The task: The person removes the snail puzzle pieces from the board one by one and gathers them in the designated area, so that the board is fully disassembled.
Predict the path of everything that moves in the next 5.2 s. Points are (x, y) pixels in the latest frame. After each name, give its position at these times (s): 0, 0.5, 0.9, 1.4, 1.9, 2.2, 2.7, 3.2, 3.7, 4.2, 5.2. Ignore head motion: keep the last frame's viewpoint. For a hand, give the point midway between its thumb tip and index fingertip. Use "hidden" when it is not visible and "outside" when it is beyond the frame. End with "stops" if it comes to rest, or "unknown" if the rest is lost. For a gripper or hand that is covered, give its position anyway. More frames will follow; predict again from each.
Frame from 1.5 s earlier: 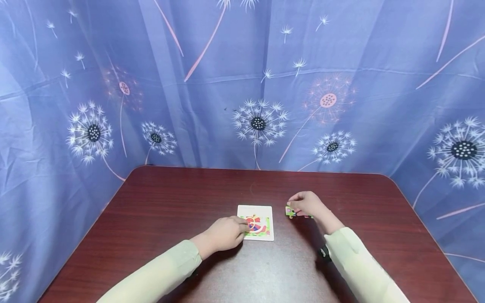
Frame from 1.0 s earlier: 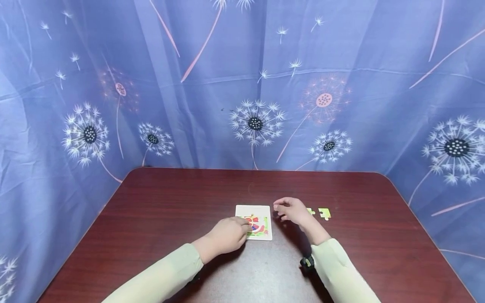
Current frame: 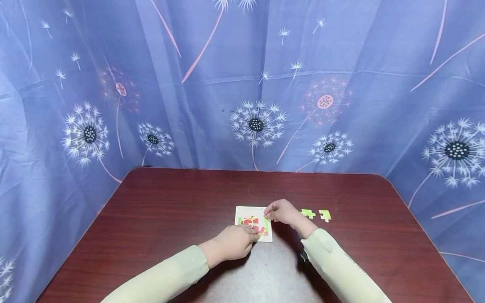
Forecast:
green and white puzzle piece with a red tab: (264, 222) (264, 222) (264, 222) (264, 222) (264, 222) (264, 222) (263, 221) (264, 221) (267, 220) (287, 216) (315, 225)
right hand: (268, 217) (267, 216) (268, 217) (267, 220) (268, 220) (268, 220) (269, 220) (269, 219) (274, 216) (293, 214) (321, 221)

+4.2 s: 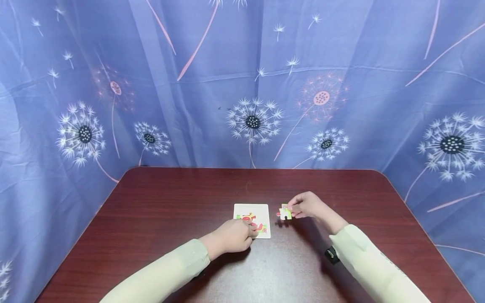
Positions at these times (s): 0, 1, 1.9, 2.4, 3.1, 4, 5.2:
green and white puzzle piece with a red tab: (285, 213) (312, 222) (325, 226) stops
left hand: (256, 236) (256, 236) (257, 235) (257, 236) (257, 236) (257, 235) (244, 233)
right hand: (291, 211) (319, 218) (332, 222) (332, 220) (331, 220) (328, 213) (264, 210)

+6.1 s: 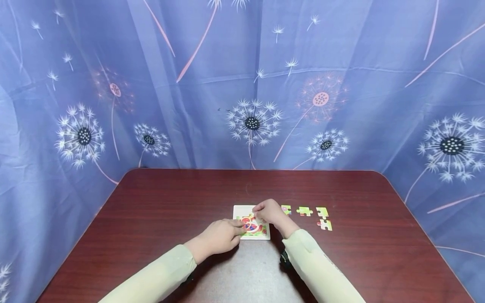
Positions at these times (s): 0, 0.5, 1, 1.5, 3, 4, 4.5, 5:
red, orange and purple puzzle piece: (252, 221) (252, 221) (251, 221) (251, 218) (294, 213) (307, 223) stops
right hand: (257, 214) (255, 216) (255, 216) (256, 215) (300, 207) (312, 219) stops

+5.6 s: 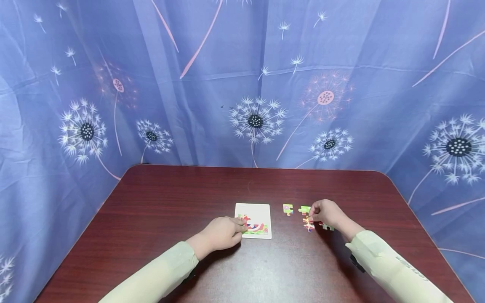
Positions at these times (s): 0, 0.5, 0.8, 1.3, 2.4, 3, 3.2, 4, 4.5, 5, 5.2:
right hand: (313, 220) (313, 209) (305, 202) (277, 208) (252, 218) (250, 218) (250, 218) (249, 218) (250, 218) stops

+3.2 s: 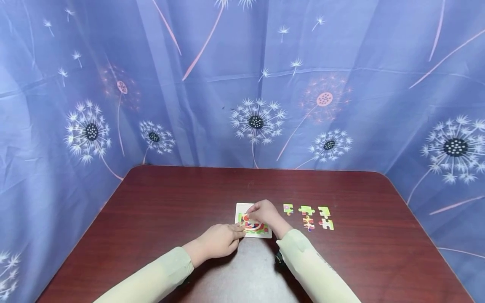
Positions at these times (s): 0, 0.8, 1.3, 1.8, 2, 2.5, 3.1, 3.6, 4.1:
green puzzle piece with a red shell patch: (244, 218) (244, 217) (244, 217) (244, 216) (246, 214) (265, 208) (280, 211) (287, 216) (290, 219)
right hand: (250, 217) (250, 217) (250, 217) (251, 216) (252, 214) (271, 207) (286, 211) (293, 215) (296, 218)

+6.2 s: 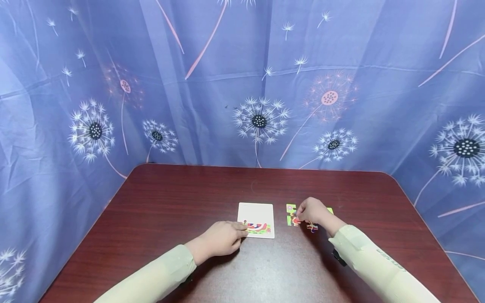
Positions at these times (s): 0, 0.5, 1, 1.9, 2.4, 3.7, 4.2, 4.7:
left hand: (246, 236) (246, 236) (246, 236) (248, 236) (256, 238) stops
right hand: (300, 220) (301, 219) (298, 218) (285, 221) (276, 224) (267, 221) stops

